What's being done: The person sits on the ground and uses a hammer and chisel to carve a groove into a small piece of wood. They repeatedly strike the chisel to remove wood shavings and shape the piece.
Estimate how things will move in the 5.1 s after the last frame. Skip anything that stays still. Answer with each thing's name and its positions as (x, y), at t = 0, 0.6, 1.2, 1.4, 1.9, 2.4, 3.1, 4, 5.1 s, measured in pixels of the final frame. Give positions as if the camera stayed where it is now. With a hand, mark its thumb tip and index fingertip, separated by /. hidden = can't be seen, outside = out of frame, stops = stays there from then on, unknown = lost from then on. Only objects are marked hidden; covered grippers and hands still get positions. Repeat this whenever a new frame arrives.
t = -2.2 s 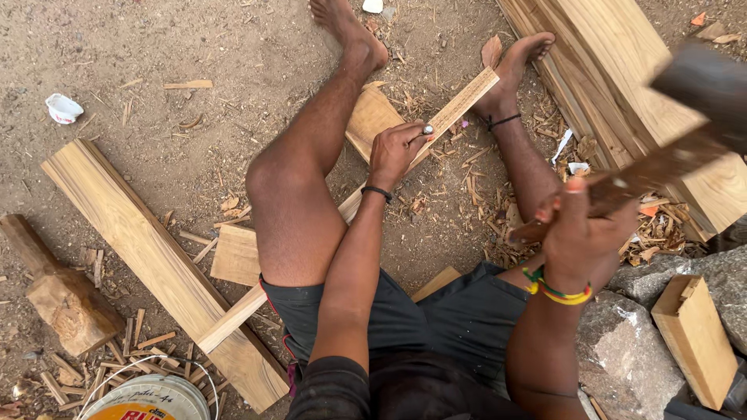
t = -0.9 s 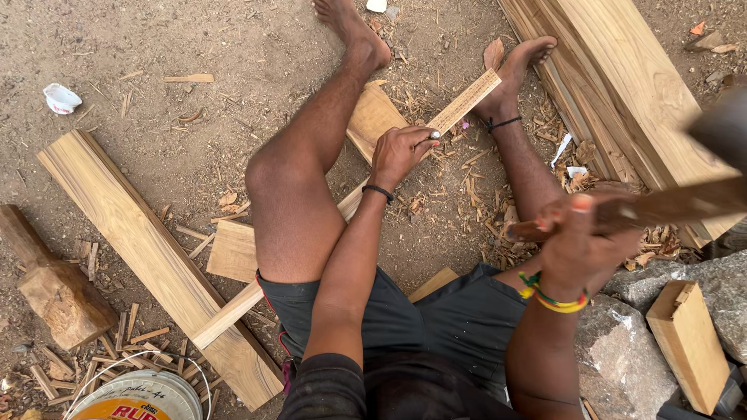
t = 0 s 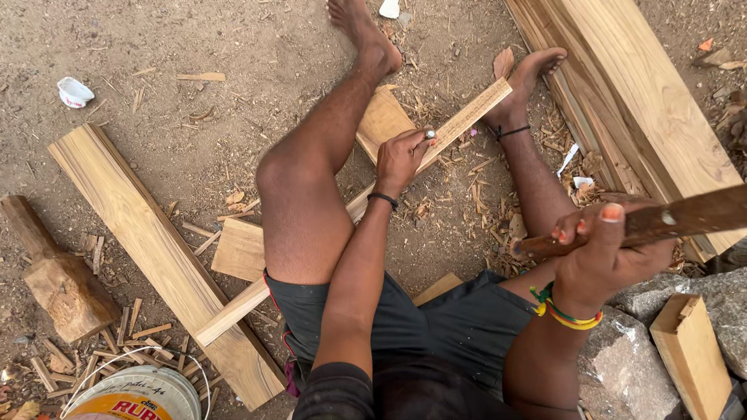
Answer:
ball-peen hammer with wooden handle: (689, 217) (500, 151) (690, 227) (473, 159) (694, 238) (467, 164) (676, 205) (675, 205) (682, 202)
right hand: (615, 204)/(605, 215) (489, 192)/(502, 194) (576, 206)/(586, 199) (492, 188)/(511, 189) (599, 213)/(604, 207) (478, 196)/(496, 195) (591, 200)/(591, 202) (583, 208)/(583, 210) (594, 205)/(587, 211)

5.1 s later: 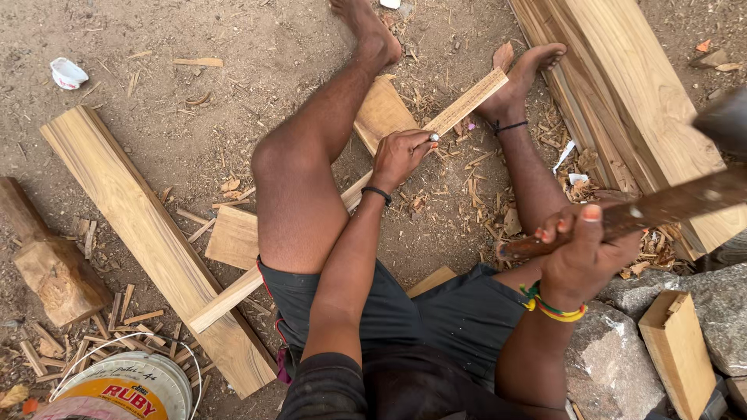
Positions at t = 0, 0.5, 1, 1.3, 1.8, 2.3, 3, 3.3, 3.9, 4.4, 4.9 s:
ball-peen hammer with wooden handle: (677, 203) (461, 172) (557, 184) (504, 191) (476, 190) (575, 179) (496, 157) (626, 178) (459, 173) (669, 222) (474, 164)
small metal chisel: (430, 140) (418, 151) (410, 144) (402, 132) (409, 133) (416, 137) (415, 135) (418, 137) (409, 137) (422, 142) (412, 130)
left hand: (429, 143)/(433, 136) (424, 150)/(427, 142) (413, 147)/(419, 139) (409, 136)/(412, 129) (410, 139)/(411, 131) (414, 142)/(418, 132) (418, 141)/(422, 135) (419, 141)/(422, 135) (415, 137)/(419, 126) (423, 146)/(427, 138) (414, 143)/(417, 135)
right hand: (593, 203)/(585, 210) (470, 207)/(485, 205) (519, 208)/(521, 213) (480, 223)/(483, 227) (464, 216)/(478, 221) (520, 192)/(524, 195) (480, 196)/(488, 197) (556, 194)/(559, 197) (465, 203)/(476, 192) (617, 206)/(603, 214) (471, 205)/(486, 205)

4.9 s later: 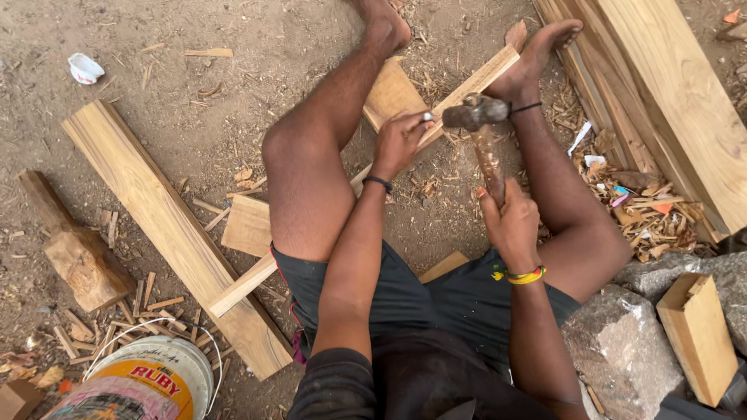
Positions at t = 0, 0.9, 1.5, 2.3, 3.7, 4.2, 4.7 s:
ball-peen hammer with wooden handle: (487, 154) (469, 158) (598, 135) (465, 160) (611, 175) (470, 163) (462, 195)
small metal chisel: (424, 120) (420, 136) (412, 126) (415, 126) (421, 134) (423, 137) (404, 131)
left hand: (425, 133)/(429, 125) (420, 138)/(423, 132) (415, 133)/(419, 125) (416, 131)/(419, 121) (422, 138)/(426, 131) (421, 140)/(425, 133) (417, 135)/(406, 123)
right hand: (484, 196)/(498, 196) (478, 189)/(493, 188) (552, 168)/(556, 176) (467, 192)/(483, 192) (558, 190)/(561, 193) (472, 202)/(488, 196) (464, 201)/(478, 196)

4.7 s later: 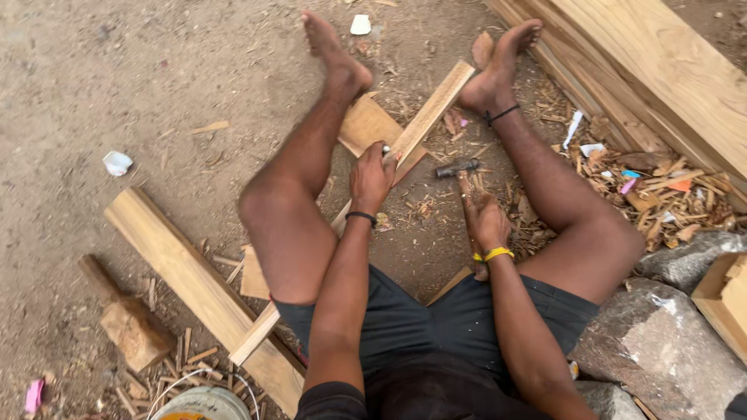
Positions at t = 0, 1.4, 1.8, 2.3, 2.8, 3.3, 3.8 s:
small metal chisel: (384, 152) (388, 138) (393, 138) (387, 139) (388, 134) (390, 134) (392, 139)
long narrow wooden strip: (349, 212) (356, 191) (352, 199) (352, 200) (360, 188) stops
short thick wooden block: (378, 135) (394, 150) stops
left hand: (397, 153)/(384, 143) (407, 152)/(383, 136) (413, 155)/(391, 137) (390, 141)/(388, 132) (395, 138)/(389, 130) (397, 139)/(389, 132) (399, 146)/(395, 136)
right hand: (467, 205)/(481, 197) (408, 203)/(425, 171) (446, 191)/(480, 178) (462, 204)/(464, 212) (462, 214)/(458, 216) (467, 213)/(463, 220) (456, 221)/(458, 226)

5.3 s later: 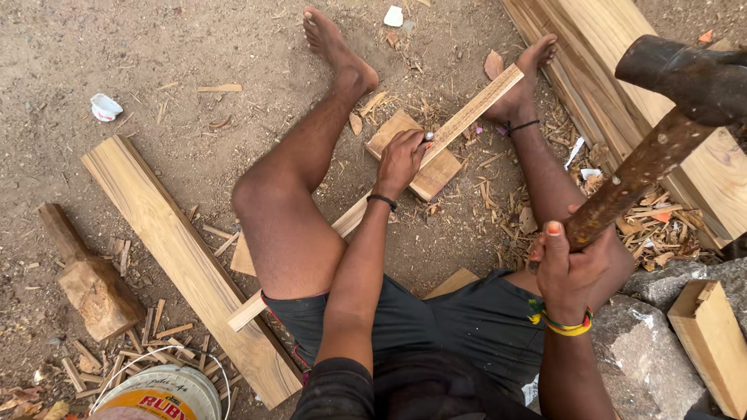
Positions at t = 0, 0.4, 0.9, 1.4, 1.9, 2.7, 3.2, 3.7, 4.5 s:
ball-peen hammer with wooden handle: (644, 167) (468, 173) (677, 192) (472, 169) (675, 178) (570, 166) (472, 174) (508, 182) (551, 150)
right hand: (552, 222)/(569, 210) (479, 229)/(497, 227) (578, 225)/(589, 217) (476, 225)/(492, 224) (577, 212)/(589, 205) (521, 227)/(531, 228) (482, 227)/(503, 221) (494, 239)/(502, 242) (503, 212)/(521, 207)

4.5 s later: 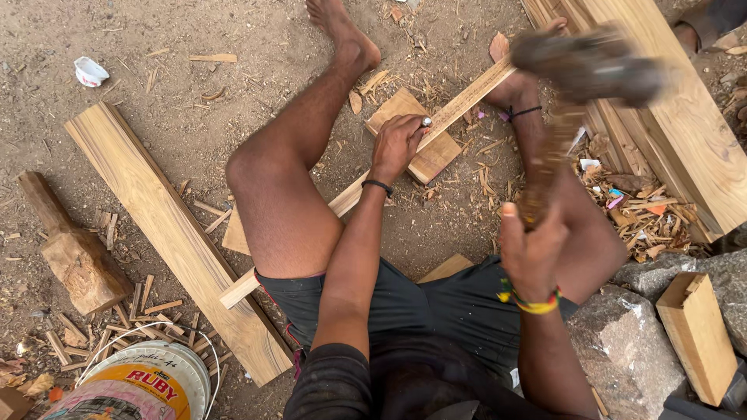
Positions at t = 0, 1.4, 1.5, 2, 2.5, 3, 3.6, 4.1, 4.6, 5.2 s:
ball-peen hammer with wooden handle: (556, 146) (518, 152) (579, 144) (550, 149) (541, 142) (543, 129) (592, 155) (457, 161) (659, 172) (454, 161)
right hand: (505, 205)/(521, 201) (493, 215)/(506, 217) (523, 208)/(532, 209) (514, 210)/(532, 212) (505, 211)/(513, 215) (503, 196)/(523, 195) (526, 215)/(533, 208) (472, 211)/(492, 210) (561, 215)/(566, 209) (459, 221)/(478, 222)

